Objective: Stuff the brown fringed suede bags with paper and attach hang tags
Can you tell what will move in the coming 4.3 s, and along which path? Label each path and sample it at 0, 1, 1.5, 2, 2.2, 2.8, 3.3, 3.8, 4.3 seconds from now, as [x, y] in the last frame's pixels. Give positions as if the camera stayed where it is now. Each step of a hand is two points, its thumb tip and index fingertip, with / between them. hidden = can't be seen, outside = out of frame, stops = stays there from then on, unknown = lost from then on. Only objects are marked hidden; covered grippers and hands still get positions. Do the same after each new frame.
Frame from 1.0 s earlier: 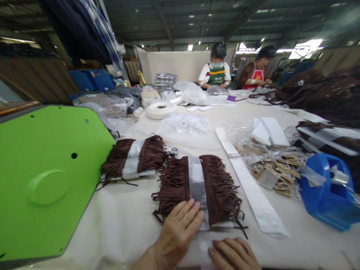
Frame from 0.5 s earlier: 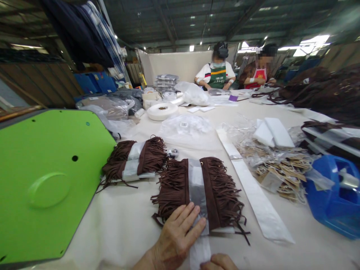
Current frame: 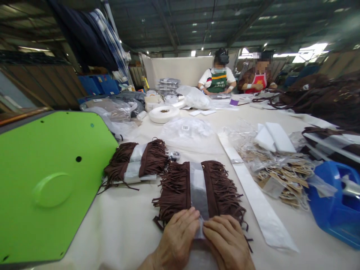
translucent white paper strip: [198, 195] [197, 137] [203, 151] [201, 199] stops
right hand: [210, 233]/[202, 231] [197, 107]/[198, 109] [237, 155]/[233, 146] [208, 265]/[200, 258] outside/[204, 267] outside/[202, 269] outside outside unknown

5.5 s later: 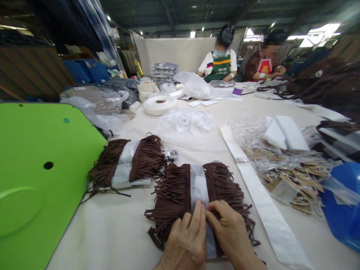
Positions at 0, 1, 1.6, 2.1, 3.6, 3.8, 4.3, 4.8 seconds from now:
brown fringed suede bag: [199, 208] hidden hidden [200, 206] [207, 211] [206, 209] [201, 197] [203, 196]
translucent white paper strip: [199, 195] hidden hidden [199, 195] [203, 200] [202, 198] [197, 183] [199, 197]
right hand: [207, 207]/[207, 215] outside outside unknown

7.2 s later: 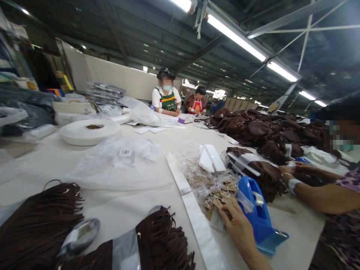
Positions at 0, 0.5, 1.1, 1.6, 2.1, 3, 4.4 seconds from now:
hang tag with string: [219, 216] [234, 208] outside outside outside hidden hidden
right hand: [220, 209]/[220, 211] [238, 196]/[237, 200] [197, 234]/[200, 240] outside outside unknown

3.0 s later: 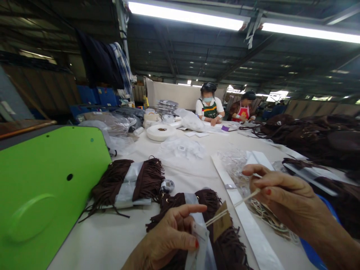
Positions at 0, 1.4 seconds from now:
left hand: [200, 247]/[204, 209] [211, 232]/[208, 206]
right hand: [263, 191]/[259, 186] [218, 185]/[217, 184]

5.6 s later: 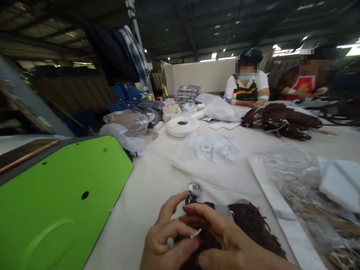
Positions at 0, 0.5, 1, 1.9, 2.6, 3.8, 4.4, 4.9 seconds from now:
brown fringed suede bag: [231, 236] [231, 236] [220, 234] [217, 239] [217, 236] [216, 237] [218, 232] [218, 232]
hang tag with string: [194, 237] outside [201, 200] [185, 193] [182, 195] [179, 200] [172, 198] [173, 197]
left hand: [195, 237]/[194, 244] [188, 257]/[185, 236] [195, 204]/[189, 202] [181, 189]/[183, 196] [182, 190]/[183, 196] [173, 200]/[176, 203] [164, 192]/[169, 195] [173, 195]/[176, 194]
right hand: [200, 259]/[185, 212] [191, 264]/[188, 250] [199, 198]/[200, 203] [185, 192]/[187, 200] [179, 197]/[182, 204] [180, 193]/[186, 202] [178, 198]/[179, 202] [174, 198]/[179, 200]

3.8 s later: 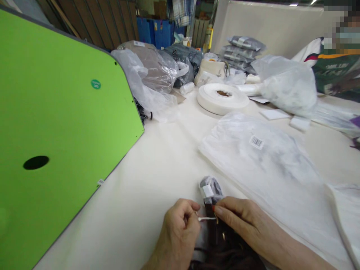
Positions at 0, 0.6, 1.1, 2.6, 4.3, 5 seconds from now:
brown fringed suede bag: [225, 254] [232, 252] stops
hang tag with string: [207, 219] [197, 212] [199, 212] [207, 217] outside [208, 263]
left hand: [196, 212]/[199, 217] [186, 198]/[192, 203] [202, 212]/[203, 205] [188, 205]/[186, 208] [204, 266]/[195, 254] outside
right hand: [213, 210]/[219, 228] [206, 216]/[207, 225] [203, 218]/[210, 226] [230, 227]/[218, 227] [215, 265]/outside [197, 249]/[203, 243]

